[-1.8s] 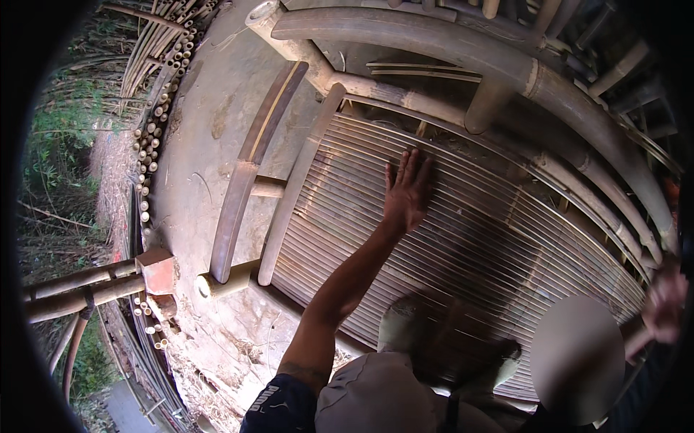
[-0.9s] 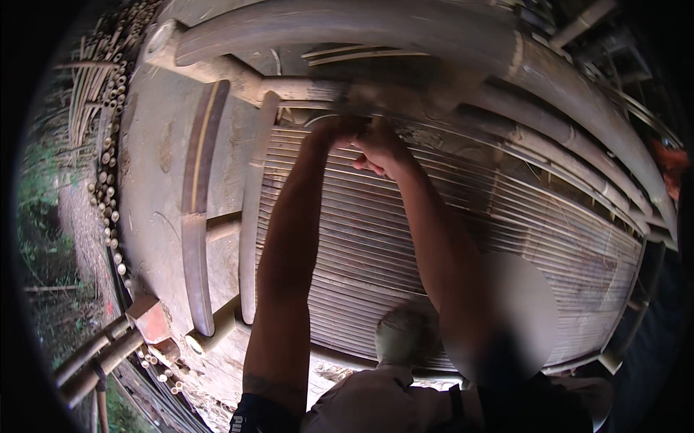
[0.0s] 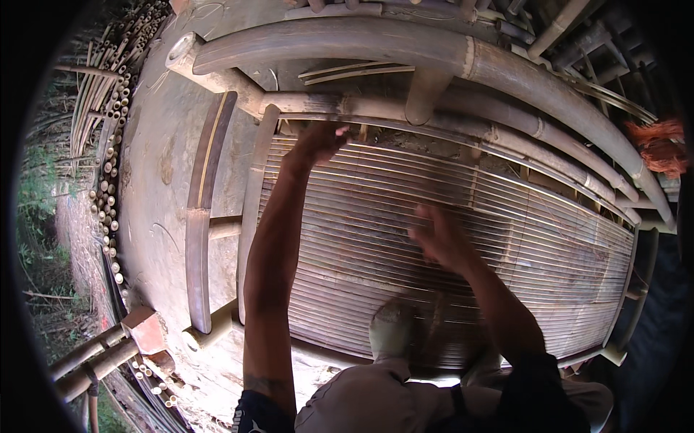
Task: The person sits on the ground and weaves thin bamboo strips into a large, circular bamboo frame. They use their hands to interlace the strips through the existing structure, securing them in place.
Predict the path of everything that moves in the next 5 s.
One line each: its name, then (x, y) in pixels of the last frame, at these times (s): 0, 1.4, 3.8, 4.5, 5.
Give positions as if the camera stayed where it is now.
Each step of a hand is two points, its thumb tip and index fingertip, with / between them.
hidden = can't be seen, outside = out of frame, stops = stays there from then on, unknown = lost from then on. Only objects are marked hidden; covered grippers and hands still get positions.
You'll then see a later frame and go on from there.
thin orange string: hidden hidden (502, 179) (568, 189) (579, 219)
left hand: (349, 139)/(346, 127) (354, 158)/(343, 131) (498, 177)/(489, 168) (561, 146)/(553, 175) (519, 171)/(513, 166)
right hand: (413, 231)/(418, 218) (453, 287)/(449, 236) (511, 176)/(508, 183) (573, 203)/(561, 171) (615, 257)/(627, 251)

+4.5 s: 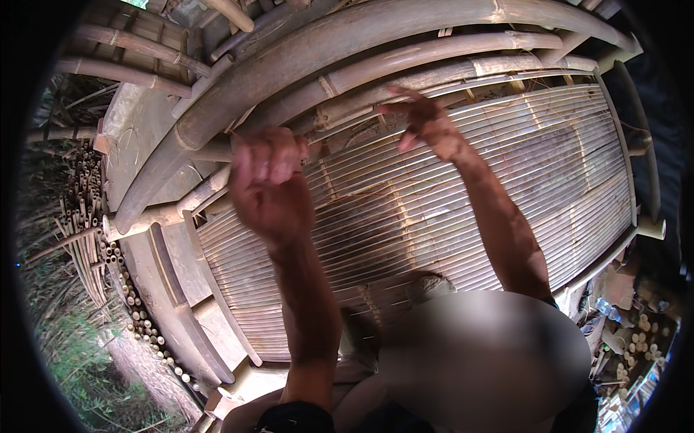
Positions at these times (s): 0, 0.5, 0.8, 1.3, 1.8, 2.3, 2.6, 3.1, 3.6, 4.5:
thin orange string: (352, 135) (450, 128) (435, 160) (440, 161) (430, 110) (433, 153) (454, 180) (460, 185) (458, 184) (470, 182)
left hand: (227, 160)/(251, 183) (358, 132)/(358, 129) (376, 137)/(373, 138) (376, 137)/(372, 139) (382, 138)/(376, 148) (381, 137)/(368, 145) (377, 143)/(364, 145) (363, 140)/(353, 148) stops
right hand: (409, 126)/(383, 101) (529, 140)/(548, 117) (513, 182)/(496, 183) (530, 184)/(525, 161) (508, 73)/(492, 55) (480, 163)/(488, 161) (548, 196)/(531, 201) (557, 147)/(559, 142) (506, 86)/(504, 91) (600, 117)/(609, 115)

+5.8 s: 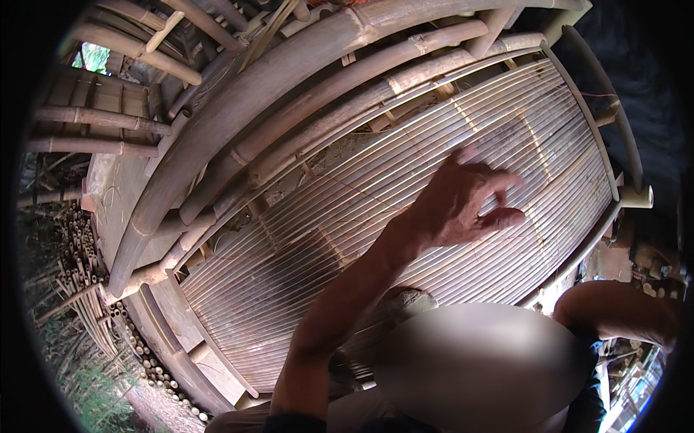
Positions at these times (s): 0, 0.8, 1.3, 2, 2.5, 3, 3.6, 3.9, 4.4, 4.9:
thin orange string: (510, 208) (401, 225) (355, 206) (369, 209) (369, 224) (411, 209) (407, 212) (417, 211) (431, 206) (432, 206)
left hand: (514, 204)/(506, 173) (122, 247)/(134, 247) (369, 223)/(378, 227) (368, 221)/(378, 214) (293, 212)/(306, 207) (284, 179)/(288, 168) (385, 127)/(385, 131) (377, 127)/(371, 136) (382, 127)/(377, 114) (394, 126)/(389, 135)
right hand: (586, 235)/(572, 222) (631, 156)/(623, 146) (367, 218)/(359, 212) (387, 235)/(382, 230) (416, 230)/(413, 225) (594, 142)/(594, 135) (385, 121)/(394, 135) (406, 115)/(413, 117) (496, 121)/(497, 103) (526, 278)/(538, 270)

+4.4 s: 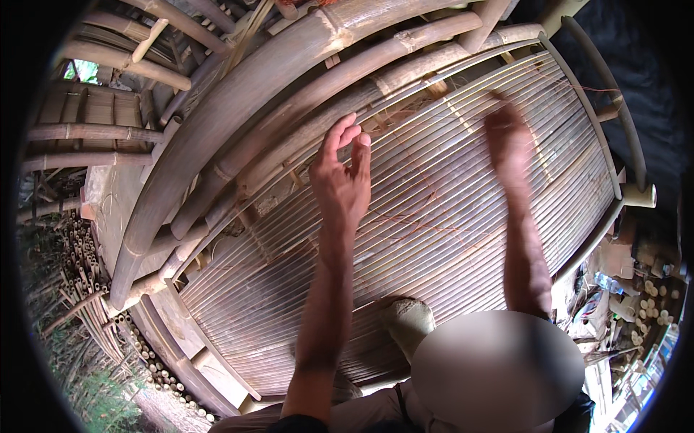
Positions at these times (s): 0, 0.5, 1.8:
thin orange string: (423, 216) (426, 214) (456, 195)
left hand: (369, 136)/(364, 121) (387, 128)/(382, 137) (409, 221)/(389, 189)
right hand: (494, 124)/(495, 104) (522, 289)/(536, 279) (594, 211)/(596, 213)

